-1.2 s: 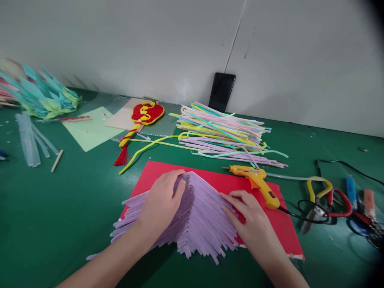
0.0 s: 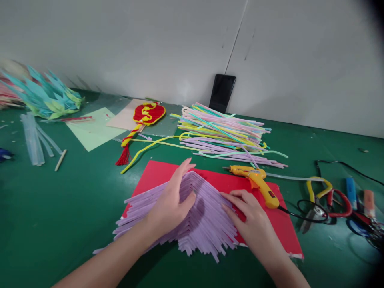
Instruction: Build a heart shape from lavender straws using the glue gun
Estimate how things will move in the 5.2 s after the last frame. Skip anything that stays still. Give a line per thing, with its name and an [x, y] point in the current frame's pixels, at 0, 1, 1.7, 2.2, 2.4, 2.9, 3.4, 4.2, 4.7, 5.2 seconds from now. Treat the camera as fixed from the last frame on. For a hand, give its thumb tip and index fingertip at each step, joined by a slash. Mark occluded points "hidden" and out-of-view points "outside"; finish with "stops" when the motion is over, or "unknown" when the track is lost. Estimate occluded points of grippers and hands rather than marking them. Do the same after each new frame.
left hand: [190, 191]/[189, 161] [186, 184]/[188, 163] [191, 192]/[199, 174] [202, 209]/[212, 195] [199, 204]/[203, 185] [196, 201]/[194, 181] stops
right hand: [226, 205]/[220, 194] [226, 205]/[220, 195] [226, 205]/[220, 194] [227, 205]/[221, 194] [231, 201]/[223, 195] [200, 170]/[195, 171] [194, 172]/[194, 175] [194, 169]/[195, 173] [193, 169]/[190, 173] [196, 168]/[192, 168]

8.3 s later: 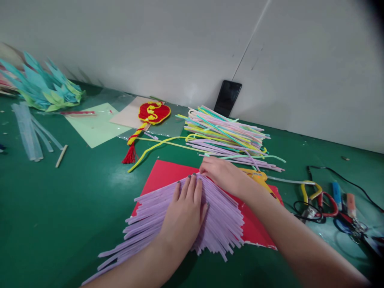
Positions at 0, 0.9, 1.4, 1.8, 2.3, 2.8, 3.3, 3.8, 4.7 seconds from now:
right hand: [205, 171]/[202, 177] [210, 171]/[207, 177] [205, 171]/[202, 175] [207, 167]/[204, 169] [204, 172]/[203, 175] [206, 170]/[205, 174] [207, 169]/[203, 171] [219, 166]/[215, 168] [240, 196]/[234, 195]

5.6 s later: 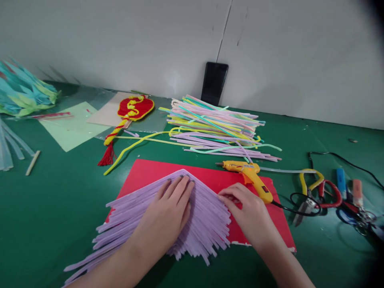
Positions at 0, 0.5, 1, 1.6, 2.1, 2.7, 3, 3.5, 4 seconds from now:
left hand: [188, 202]/[195, 184] [188, 203]/[195, 184] [188, 203]/[195, 184] [188, 203]/[195, 184] [186, 196]/[189, 186] [190, 206]/[192, 208] [189, 206]/[193, 204] [191, 205]/[189, 210] [189, 179]/[180, 194]
right hand: [221, 196]/[219, 198] [226, 197]/[225, 201] [227, 196]/[224, 200] [227, 196]/[224, 201] [227, 193]/[228, 198] [206, 189]/[201, 181] [189, 184]/[185, 175] [216, 183]/[217, 186] [243, 176]/[238, 178]

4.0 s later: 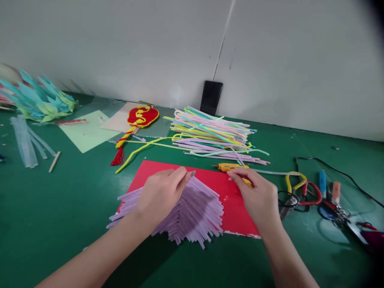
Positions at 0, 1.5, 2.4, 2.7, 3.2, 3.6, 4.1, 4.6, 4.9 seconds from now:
lavender straw chevron panel: [176, 210] [178, 204] [185, 187] [185, 186] [183, 182] [184, 187] [186, 193] stops
left hand: [189, 175]/[182, 187] [194, 173]/[195, 175] [192, 164]/[195, 157] [193, 165]/[196, 158] [195, 162]/[194, 155] [199, 167]/[196, 163] [204, 173]/[198, 171] [204, 174]/[197, 172] [203, 171]/[199, 169]
right hand: [233, 174]/[230, 175] [202, 190]/[207, 175] [217, 176]/[217, 175] [219, 174]/[218, 172] [218, 174]/[218, 173] [233, 177]/[232, 174] [219, 180]/[218, 178] [221, 180]/[217, 182] [231, 177]/[227, 180]

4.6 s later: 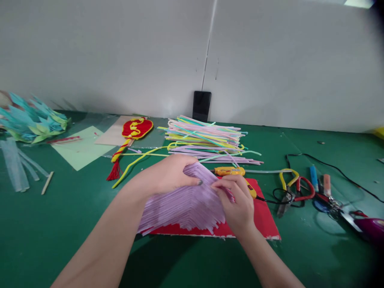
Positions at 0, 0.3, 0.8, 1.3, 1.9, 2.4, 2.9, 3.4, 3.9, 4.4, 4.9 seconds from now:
lavender straw chevron panel: [185, 201] [184, 198] [174, 184] [175, 183] [177, 183] [180, 180] stops
left hand: [200, 180]/[193, 178] [199, 177]/[195, 175] [182, 163]/[179, 158] [184, 159]/[181, 154] [185, 160]/[184, 153] [181, 155]/[184, 143] [180, 152]/[183, 143] [179, 144]/[181, 145] [177, 140]/[178, 148] [180, 141]/[180, 148] [182, 141]/[183, 149]
right hand: [217, 184]/[213, 187] [226, 180]/[223, 184] [226, 175]/[220, 182] [211, 183]/[206, 176] [211, 184]/[207, 177] [216, 179]/[212, 171] stops

